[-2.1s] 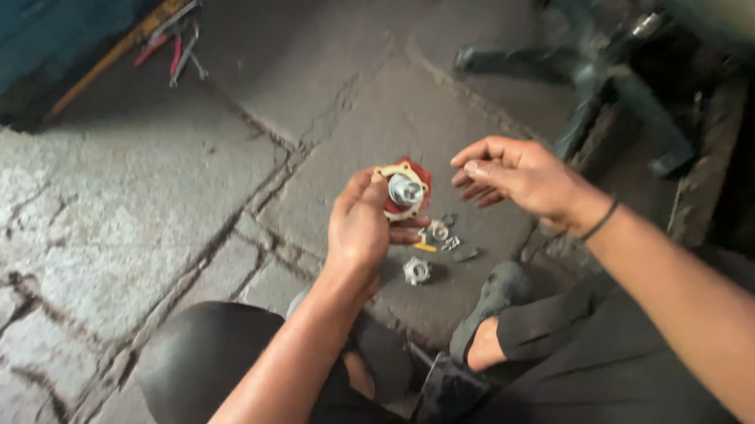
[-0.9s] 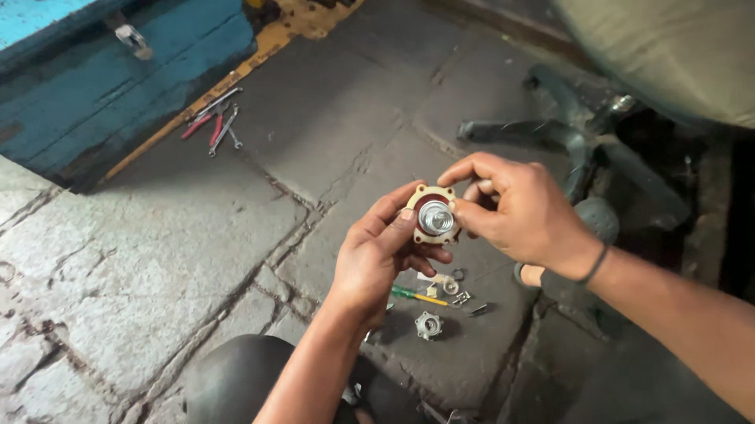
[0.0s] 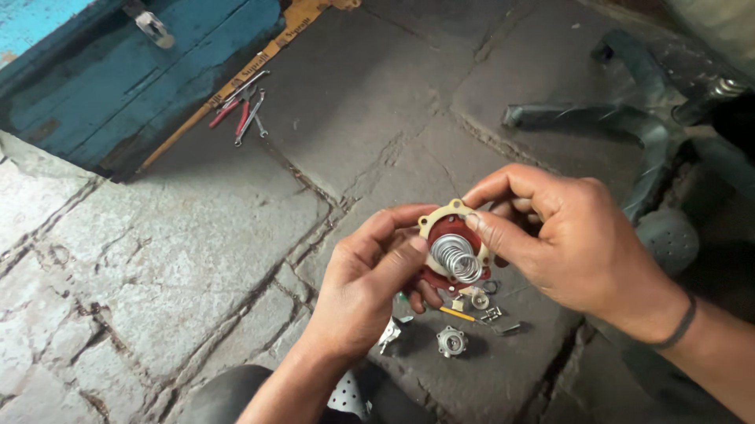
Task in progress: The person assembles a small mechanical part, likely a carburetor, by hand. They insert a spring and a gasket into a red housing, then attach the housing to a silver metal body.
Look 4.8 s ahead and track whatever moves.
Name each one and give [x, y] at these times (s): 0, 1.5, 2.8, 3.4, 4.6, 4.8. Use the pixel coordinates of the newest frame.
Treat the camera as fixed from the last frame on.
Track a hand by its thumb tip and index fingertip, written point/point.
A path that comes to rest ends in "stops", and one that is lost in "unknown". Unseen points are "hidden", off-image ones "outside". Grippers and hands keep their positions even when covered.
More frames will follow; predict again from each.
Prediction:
red diaphragm assembly with cream ring: [452, 245] [434, 261] [443, 262] [422, 242] [470, 269] [499, 249]
silver coil spring: [461, 263] [446, 281] [454, 245] [478, 297] [467, 335] [467, 335]
left hand: [420, 242]/[439, 216] [399, 248]/[407, 244] [403, 247]/[433, 225] [397, 240]/[404, 212] [459, 276]/[457, 227] [448, 239]/[462, 209]
right hand: [470, 223]/[466, 207] [452, 250]/[444, 228] [451, 260]/[448, 224] [483, 300]/[478, 289] [464, 317]/[461, 218] [492, 291]/[499, 198]

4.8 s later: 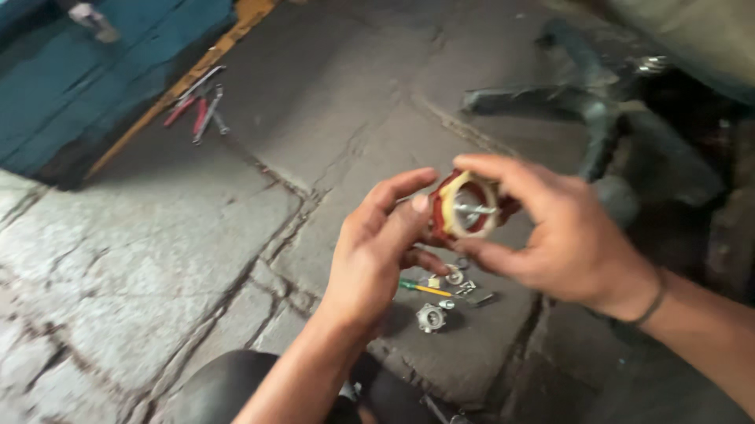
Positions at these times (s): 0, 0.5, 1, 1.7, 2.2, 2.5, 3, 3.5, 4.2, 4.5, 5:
red diaphragm assembly with cream ring: [467, 208] [457, 187] [427, 183] [429, 185] [430, 196] [435, 187] [438, 188] [437, 187] [435, 179] [430, 178] [420, 169]
left hand: [419, 203]/[432, 177] [430, 192]/[446, 179] [379, 171]/[420, 160] [415, 192]/[419, 157] [408, 187]/[407, 194] [408, 191]/[426, 193] [414, 194]/[413, 195] [405, 198]/[420, 199] [408, 195]/[410, 196] stops
right hand: [463, 248]/[463, 159] [444, 228]/[444, 139] [435, 219]/[426, 127] [430, 226]/[416, 142] [422, 234]/[414, 162] [421, 225]/[422, 149] [427, 232]/[425, 153] [434, 222]/[422, 148] [428, 217]/[426, 130] [423, 191]/[432, 132] [424, 199]/[419, 179]

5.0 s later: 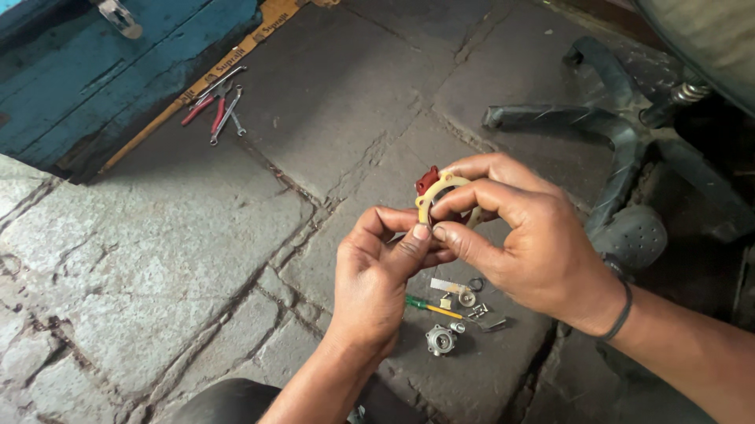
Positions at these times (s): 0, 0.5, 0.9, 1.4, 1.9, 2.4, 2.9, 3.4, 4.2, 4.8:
red diaphragm assembly with cream ring: [441, 198] [442, 200] [464, 228] [485, 231] [421, 226] [421, 222] [420, 220] [428, 226] [429, 218] [420, 217]
left hand: [421, 223]/[424, 224] [431, 231]/[427, 221] [476, 233]/[475, 203] [485, 235]/[477, 193] [394, 233]/[414, 183] [410, 227]/[414, 182] [409, 214]/[413, 182] [415, 228]/[421, 186] [406, 216]/[402, 201] [419, 227]/[402, 205]
right hand: [445, 231]/[441, 209] [442, 232]/[445, 215] [482, 266]/[479, 228] [507, 250]/[506, 222] [449, 237]/[450, 219] [448, 237]/[452, 223] [421, 257]/[426, 228] [438, 235]/[454, 227] [443, 231]/[447, 216] [434, 250]/[434, 230]

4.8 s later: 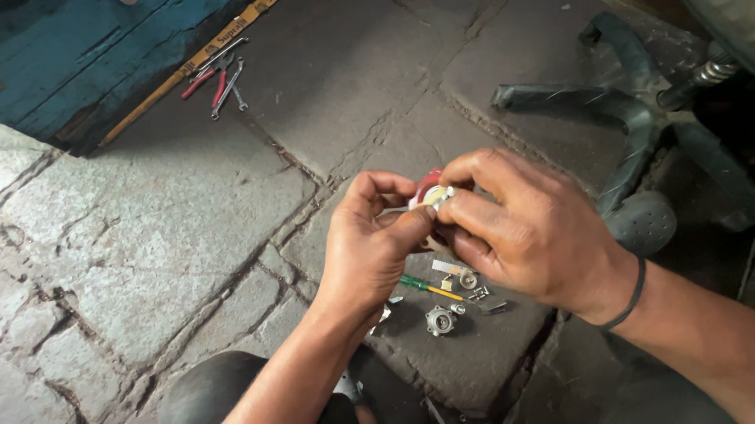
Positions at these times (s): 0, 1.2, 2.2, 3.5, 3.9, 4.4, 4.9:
red diaphragm assembly with cream ring: [432, 198] [436, 204] [433, 199] [431, 215] [437, 216] [442, 212] [444, 212]
left hand: [430, 208]/[412, 186] [402, 192]/[411, 175] [416, 198]/[422, 161] [410, 191]/[424, 180] [409, 192]/[429, 171] [438, 234]/[428, 159] [425, 231]/[418, 167]
right hand: [446, 232]/[447, 211] [456, 210]/[471, 197] [442, 217]/[458, 210] [434, 242]/[446, 233] [441, 220]/[459, 215] [443, 219]/[476, 208] [474, 205]/[470, 183]

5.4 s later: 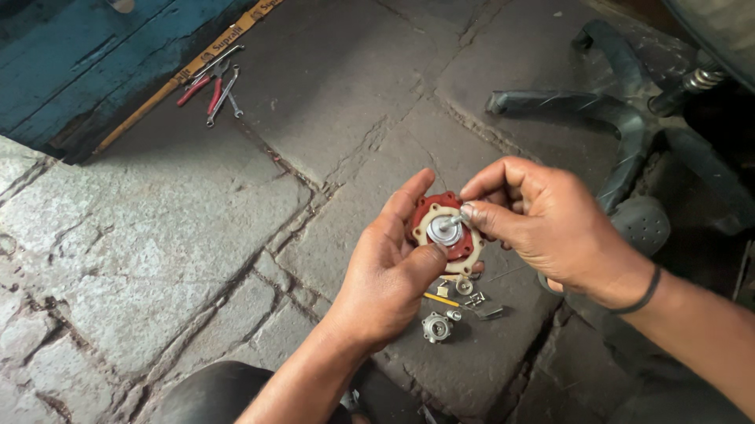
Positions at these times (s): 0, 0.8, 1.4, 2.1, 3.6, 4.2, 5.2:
red diaphragm assembly with cream ring: [445, 232] [443, 228] [445, 230] [451, 225] [462, 240] [469, 232] [475, 228]
left hand: [438, 250]/[428, 177] [439, 263]/[431, 174] [435, 254]/[429, 178] [430, 222]/[442, 179] [449, 233]/[438, 227] [449, 240]/[447, 230] [441, 239]/[437, 225]
right hand: [470, 211]/[465, 199] [465, 222]/[457, 195] [477, 233]/[467, 194] [476, 230]/[473, 181] [478, 222]/[484, 204] [493, 212]/[488, 191] [502, 201]/[480, 187]

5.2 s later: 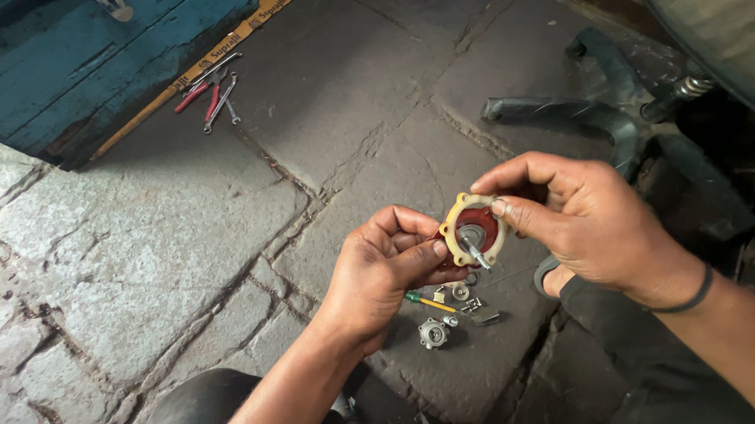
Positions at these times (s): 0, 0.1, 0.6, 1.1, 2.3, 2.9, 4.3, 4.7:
red diaphragm assembly with cream ring: [473, 232] [473, 232] [469, 237] [465, 239] [453, 236] stops
left hand: [439, 242]/[435, 229] [441, 242]/[436, 229] [429, 220]/[441, 223] [424, 217]/[449, 222] [436, 233]/[447, 215] [440, 242]/[445, 218] [431, 240]/[431, 211] [424, 228]/[431, 213]
right hand: [499, 206]/[477, 192] [498, 205]/[477, 192] [495, 213]/[476, 199] [493, 219]/[471, 202] [473, 235]/[476, 220] [466, 238]/[470, 228] [469, 231]/[480, 219] [470, 232]/[480, 226]

